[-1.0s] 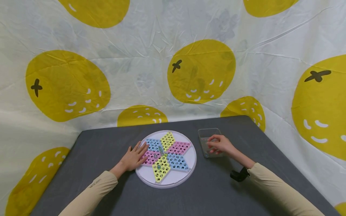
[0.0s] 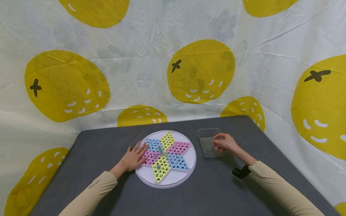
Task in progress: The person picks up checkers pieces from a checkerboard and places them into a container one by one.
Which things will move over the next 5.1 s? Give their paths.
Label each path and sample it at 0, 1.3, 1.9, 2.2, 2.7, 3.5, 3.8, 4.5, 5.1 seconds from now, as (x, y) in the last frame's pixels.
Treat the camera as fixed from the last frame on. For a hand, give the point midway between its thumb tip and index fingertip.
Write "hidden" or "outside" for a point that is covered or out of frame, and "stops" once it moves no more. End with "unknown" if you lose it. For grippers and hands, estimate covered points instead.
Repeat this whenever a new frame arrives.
right hand: (217, 141) (217, 140) (212, 140) (208, 142) (200, 145) (186, 151) (181, 153) (171, 156) (168, 156)

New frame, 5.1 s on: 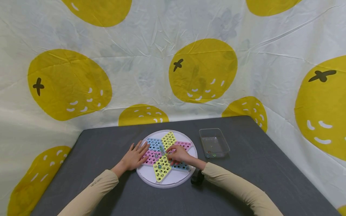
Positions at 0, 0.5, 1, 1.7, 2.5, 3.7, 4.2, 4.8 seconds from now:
yellow glass marble: (167, 155) (166, 155) (167, 155) (167, 154) (170, 153) (186, 149) (196, 145) (204, 141)
right hand: (169, 156) (169, 156) (169, 156) (169, 155) (174, 156) (190, 151) (200, 147) (209, 143)

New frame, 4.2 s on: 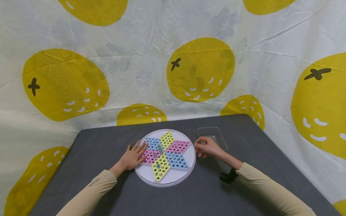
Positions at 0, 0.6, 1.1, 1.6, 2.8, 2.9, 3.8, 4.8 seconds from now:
yellow glass marble: (195, 144) (202, 141) (209, 138) (213, 136) (208, 148) stops
right hand: (198, 146) (207, 142) (213, 139) (217, 137) (216, 136) (216, 136) (213, 139) (204, 143)

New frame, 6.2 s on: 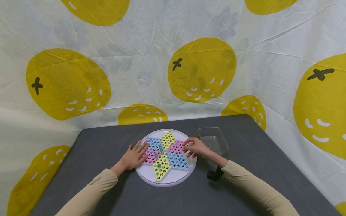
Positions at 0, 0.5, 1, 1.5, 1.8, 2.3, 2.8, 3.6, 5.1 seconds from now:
blue-green glass marble: (159, 166) (159, 166) (159, 166) (159, 166) (159, 166) (159, 166) (159, 166) (160, 165) (175, 161)
right hand: (186, 148) (178, 152) (170, 157) (164, 164) (161, 167) (161, 168) (161, 168) (162, 168) (178, 164)

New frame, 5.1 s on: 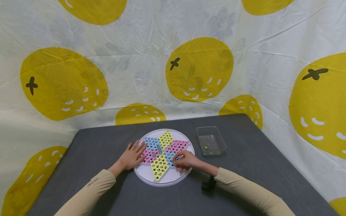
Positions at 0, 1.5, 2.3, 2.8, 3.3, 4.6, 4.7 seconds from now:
blue-green glass marble: (174, 161) (195, 150) (204, 144) (210, 139) (214, 137) hidden hidden
right hand: (177, 164) (199, 151) (209, 145) (215, 140) (219, 138) stops

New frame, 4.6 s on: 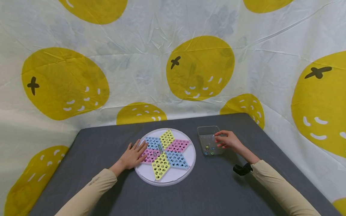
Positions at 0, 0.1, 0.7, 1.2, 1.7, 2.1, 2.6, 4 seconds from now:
right hand: (220, 137) (219, 137) (214, 139) (207, 140) (201, 141) (195, 142) (186, 143) (167, 152)

